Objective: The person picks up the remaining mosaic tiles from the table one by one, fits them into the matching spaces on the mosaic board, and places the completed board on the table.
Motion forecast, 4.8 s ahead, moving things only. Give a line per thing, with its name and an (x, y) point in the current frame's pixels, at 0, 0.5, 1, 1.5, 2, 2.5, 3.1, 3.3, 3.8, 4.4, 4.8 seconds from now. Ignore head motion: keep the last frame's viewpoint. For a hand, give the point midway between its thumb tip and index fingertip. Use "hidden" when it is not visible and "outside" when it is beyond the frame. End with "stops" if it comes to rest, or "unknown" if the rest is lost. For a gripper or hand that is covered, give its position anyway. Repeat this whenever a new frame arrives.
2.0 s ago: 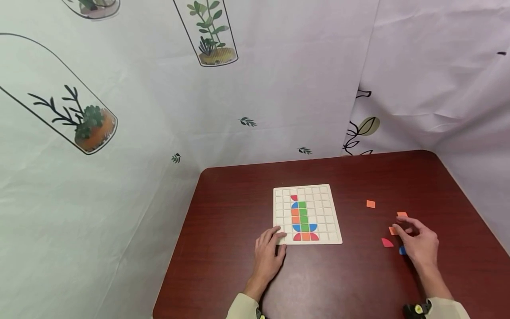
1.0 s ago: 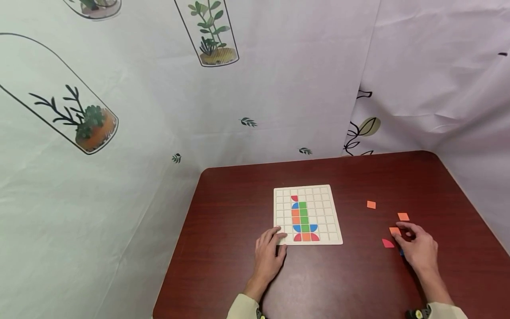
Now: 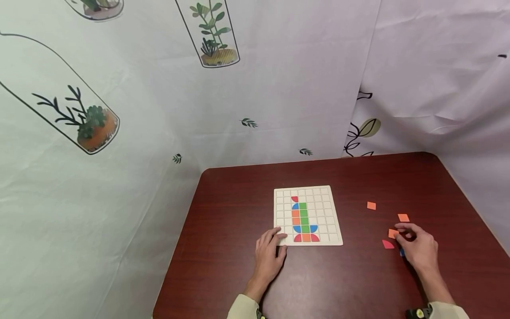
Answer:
orange square tile: (392, 234) (389, 229) (373, 220) (346, 216) (324, 217) (313, 218) stops
right hand: (398, 233) (396, 231) (377, 221) (349, 216) (325, 217) (314, 218) (313, 217) (313, 217) (313, 217) (320, 215) (331, 210)

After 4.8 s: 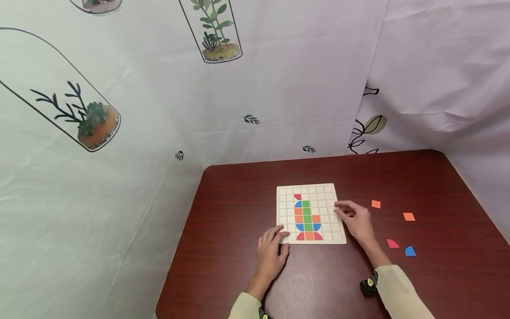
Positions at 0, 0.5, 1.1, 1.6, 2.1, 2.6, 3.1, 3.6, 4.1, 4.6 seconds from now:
orange square tile: (376, 204) (376, 204) (376, 204) (376, 204) (375, 205) (374, 208) (374, 208) (374, 208) (372, 208) (361, 205)
right hand: (335, 209) (360, 198) (379, 201) (380, 205) (379, 206) (378, 207) (377, 208) (377, 210) (375, 210) (363, 206)

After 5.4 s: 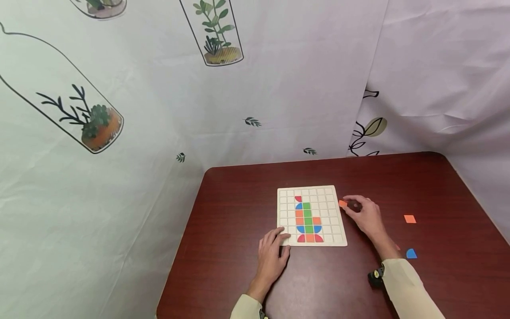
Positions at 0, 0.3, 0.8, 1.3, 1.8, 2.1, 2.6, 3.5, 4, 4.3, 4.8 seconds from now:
orange square tile: (343, 204) (336, 204) (326, 207) (319, 212) stops
right hand: (344, 205) (338, 205) (327, 208) (318, 213) (315, 214) (315, 214) (315, 213) (340, 205) (386, 208) (406, 213) (412, 220)

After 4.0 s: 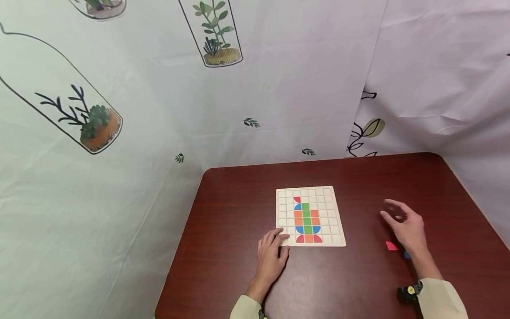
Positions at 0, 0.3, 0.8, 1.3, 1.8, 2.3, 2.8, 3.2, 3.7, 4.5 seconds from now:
orange square tile: (407, 219) (407, 219) (407, 219) (407, 219) (405, 219) (404, 219) (402, 220) (399, 225) stops
right hand: (384, 208) (404, 213) (410, 220) (411, 221) (411, 221) (410, 223) (407, 224) (406, 224) (405, 225) (405, 229)

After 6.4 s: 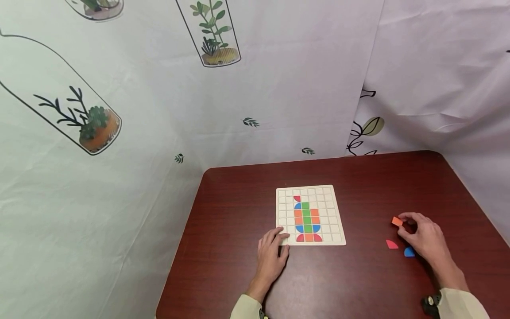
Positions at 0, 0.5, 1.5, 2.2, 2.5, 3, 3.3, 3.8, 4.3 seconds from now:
orange square tile: (397, 222) (393, 216) (359, 201) (330, 197) (319, 196) (307, 196) stops
right hand: (402, 227) (398, 221) (363, 204) (332, 198) (320, 197) (306, 198) stops

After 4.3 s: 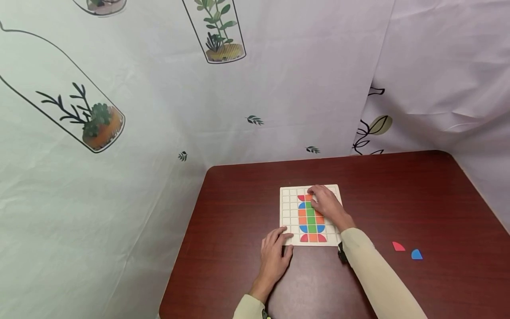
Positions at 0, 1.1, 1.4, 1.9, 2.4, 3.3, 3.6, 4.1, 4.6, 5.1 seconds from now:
right hand: (307, 198) (323, 187) (339, 189) (372, 208) (402, 238) (416, 257) stops

